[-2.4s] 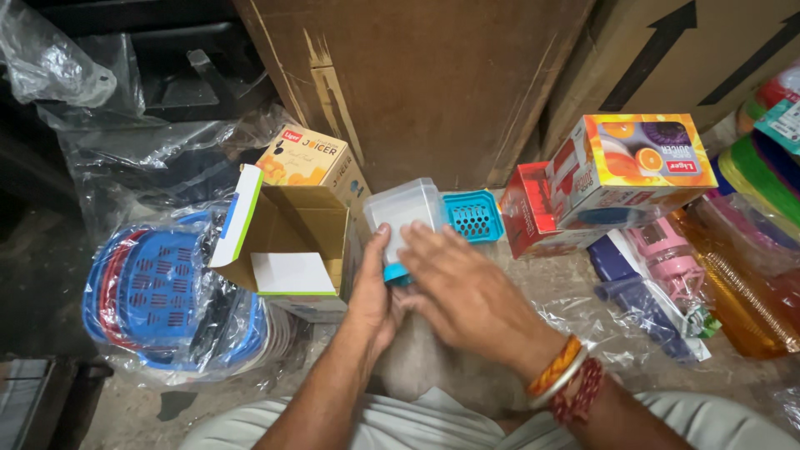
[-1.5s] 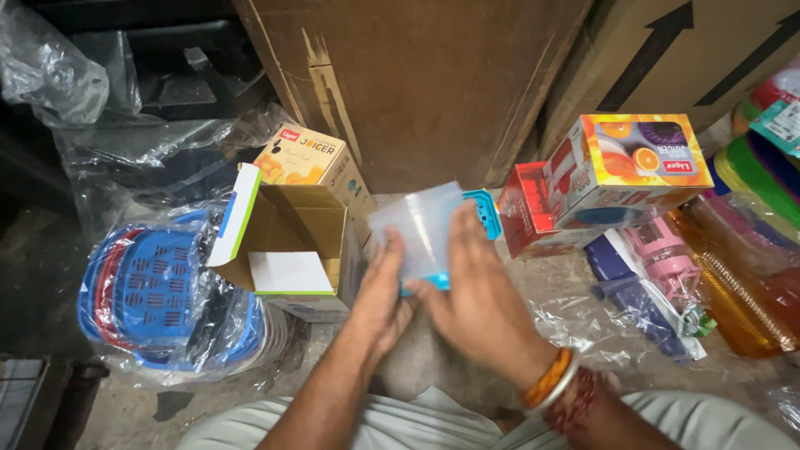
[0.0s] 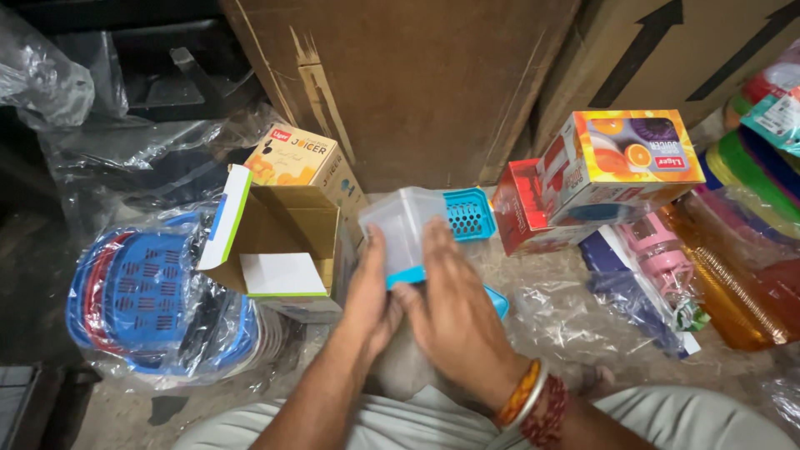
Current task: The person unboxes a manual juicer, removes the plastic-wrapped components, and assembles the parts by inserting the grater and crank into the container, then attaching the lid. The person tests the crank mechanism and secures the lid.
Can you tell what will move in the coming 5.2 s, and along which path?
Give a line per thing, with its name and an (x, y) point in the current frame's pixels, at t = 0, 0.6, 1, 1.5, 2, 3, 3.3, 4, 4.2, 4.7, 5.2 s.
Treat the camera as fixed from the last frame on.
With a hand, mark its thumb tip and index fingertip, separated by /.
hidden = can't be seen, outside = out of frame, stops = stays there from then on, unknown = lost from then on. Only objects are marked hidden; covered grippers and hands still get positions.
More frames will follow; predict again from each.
clear container with teal base: (405, 234) (403, 231) (408, 239) (407, 234) (391, 236) (430, 245) (433, 239) (426, 232) (440, 243) (421, 229) (415, 236)
left hand: (370, 227)/(405, 220) (354, 231)/(415, 234) (361, 228)/(421, 227) (370, 230)/(428, 228) (361, 228)/(414, 226) (376, 226)/(433, 225) (374, 224)/(415, 217) (379, 226)/(403, 212) (421, 249)/(432, 224) (372, 226)/(415, 226) (366, 229)/(417, 224)
right hand: (401, 283)/(433, 222) (390, 317)/(402, 240) (414, 285)/(432, 221) (456, 240)/(454, 220) (402, 302)/(405, 243) (464, 232)/(465, 216) (471, 225)/(474, 218) (457, 238)/(466, 222) (471, 227)/(482, 221) (385, 338)/(394, 254) (385, 319)/(403, 237)

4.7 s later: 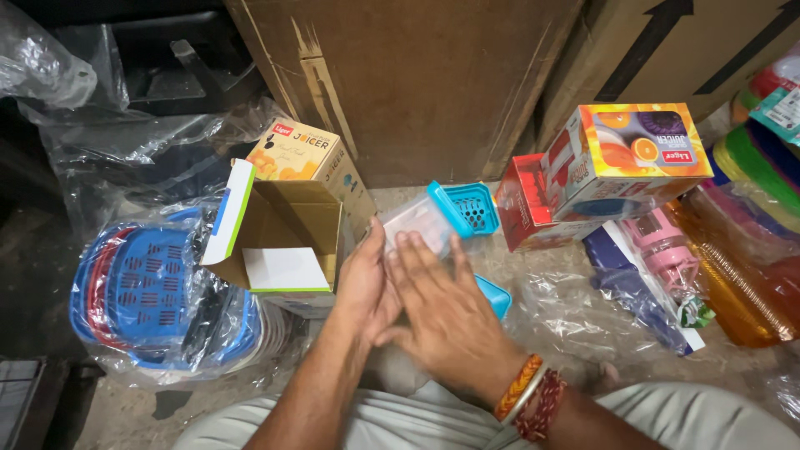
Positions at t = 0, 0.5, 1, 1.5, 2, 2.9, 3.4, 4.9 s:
clear container with teal base: (422, 222) (416, 229) (413, 228) (413, 230) (409, 229) (427, 258) (417, 246) (456, 234)
left hand: (373, 220)/(416, 219) (367, 223)/(418, 218) (384, 232)/(407, 217) (359, 216)/(409, 218) (386, 219)/(410, 208) (378, 215)/(444, 220) (396, 233)/(422, 219) (446, 292)/(458, 240)
right hand: (386, 332)/(396, 247) (386, 313)/(405, 231) (391, 309)/(419, 228) (373, 338)/(392, 248) (383, 317)/(407, 226) (395, 309)/(423, 220) (427, 269)/(426, 219) (503, 211)/(491, 204)

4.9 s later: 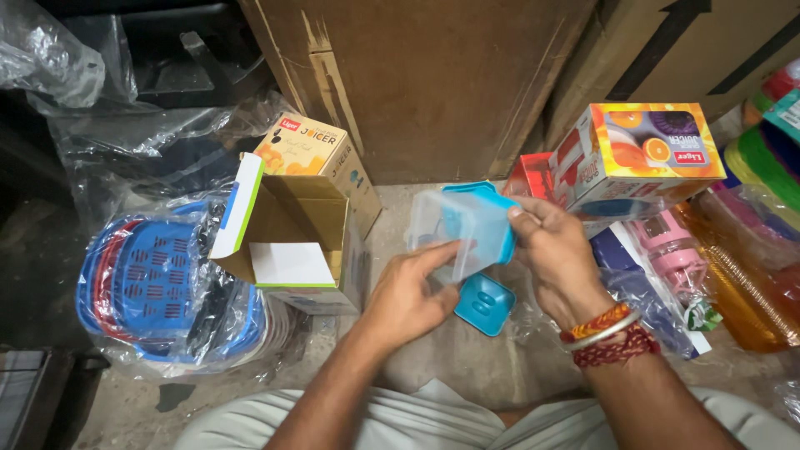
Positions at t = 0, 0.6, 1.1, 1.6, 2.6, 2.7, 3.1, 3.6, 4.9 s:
clear container with teal base: (462, 233) (426, 219) (490, 221) (470, 215) (428, 262) (429, 260) (420, 264) (422, 270) (399, 285)
teal square lid: (484, 304) (484, 304) (484, 304) (484, 304) (482, 306) (477, 305) (476, 278) (476, 284) (462, 279)
teal grater with clear hopper and crank: (469, 191) (469, 191) (469, 191) (469, 191) (469, 191) (469, 191) (469, 191) (469, 191) (424, 177)
left hand: (452, 292)/(464, 239) (442, 268)/(389, 194) (462, 280)/(412, 202) (442, 273)/(387, 200) (418, 299)/(386, 226) (419, 295)/(384, 225) (414, 298)/(382, 225) (412, 305)/(389, 236) (434, 252)/(376, 202)
right hand: (510, 210)/(498, 203) (491, 233)/(492, 179) (468, 278)/(463, 275) (479, 260)/(466, 245) (484, 288)/(488, 263) (473, 314)/(484, 270) (475, 304)/(489, 246) (483, 248)/(485, 232) (484, 206)/(480, 205)

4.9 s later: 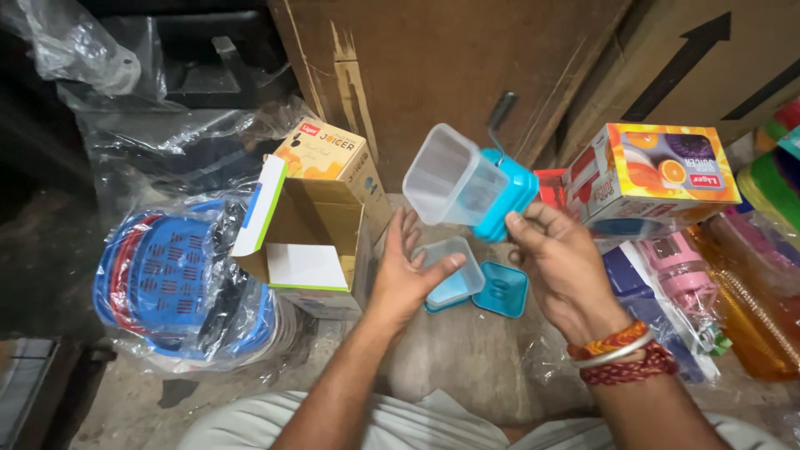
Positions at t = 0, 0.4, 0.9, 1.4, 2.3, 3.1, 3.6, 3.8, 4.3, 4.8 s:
teal grater with clear hopper and crank: (472, 185) (435, 222) (446, 250) (433, 243) (459, 230) (478, 229) (437, 220) (446, 221) (452, 226) (464, 224)
left hand: (460, 260)/(403, 207) (440, 245)/(418, 211) (415, 228)/(449, 222) (431, 225)/(427, 205) (476, 270)/(415, 208) (479, 277)/(417, 186) (372, 219)/(407, 190) (358, 221)/(407, 195) (363, 214)/(415, 197) (376, 212)/(421, 194)
right hand: (512, 217)/(508, 216) (482, 245)/(499, 220) (475, 240)/(487, 200) (452, 271)/(476, 220) (477, 294)/(463, 272) (542, 206)/(512, 204) (453, 309)/(441, 255) (457, 316)/(441, 274) (457, 312)/(439, 277) (453, 305)/(460, 234)

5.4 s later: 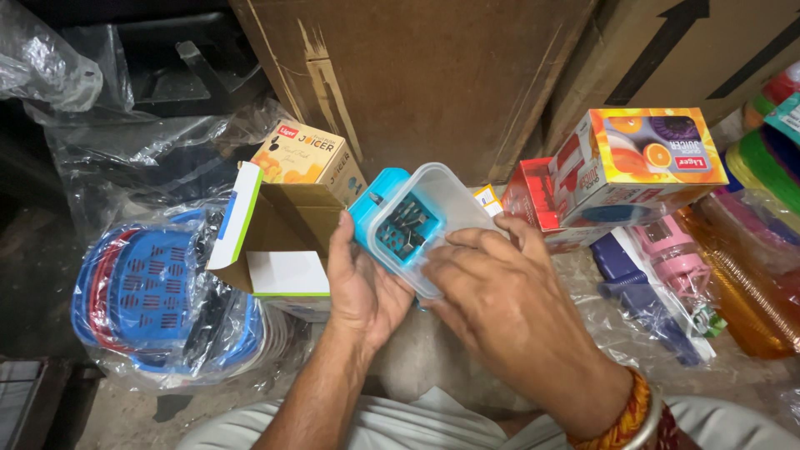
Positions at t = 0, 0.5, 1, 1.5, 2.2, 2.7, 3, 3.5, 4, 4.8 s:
teal grater with clear hopper and crank: (416, 226) (439, 224) (440, 228) (437, 236) (444, 214) (456, 215) (456, 215) (456, 219) (451, 218) (455, 199)
left hand: (341, 210)/(401, 196) (375, 221)/(420, 219) (367, 224)/(409, 203) (362, 218)/(411, 201) (377, 223)/(445, 227) (397, 221)/(436, 216) (430, 235)/(424, 231) (441, 247)/(421, 237) (442, 249)/(420, 237) (434, 245)/(425, 220)
right hand: (435, 307)/(427, 265) (433, 288)/(426, 263) (437, 268)/(442, 246) (459, 265)/(459, 255) (408, 292)/(415, 228) (480, 225)/(483, 197) (464, 235)/(478, 192) (464, 242)/(475, 191) (470, 236)/(474, 190) (492, 234)/(483, 199)

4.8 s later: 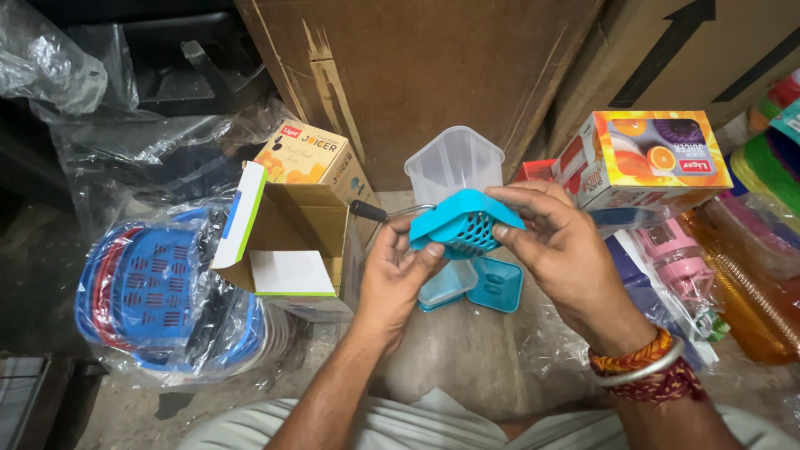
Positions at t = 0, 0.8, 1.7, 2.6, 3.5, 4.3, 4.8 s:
teal grater with clear hopper and crank: (459, 200) (463, 207) (450, 197) (471, 223) (467, 223) (477, 216) (448, 241)
left hand: (438, 246)/(429, 221) (421, 237)/(397, 214) (373, 218)/(395, 213) (419, 258)/(411, 197) (423, 264)/(413, 190) (455, 263)/(415, 184) (444, 283)/(436, 189)
right hand: (496, 236)/(488, 200) (501, 225)/(497, 197) (452, 260)/(449, 210) (460, 262)/(492, 182) (477, 260)/(487, 179) (474, 277)/(499, 186) (472, 288)/(469, 197)

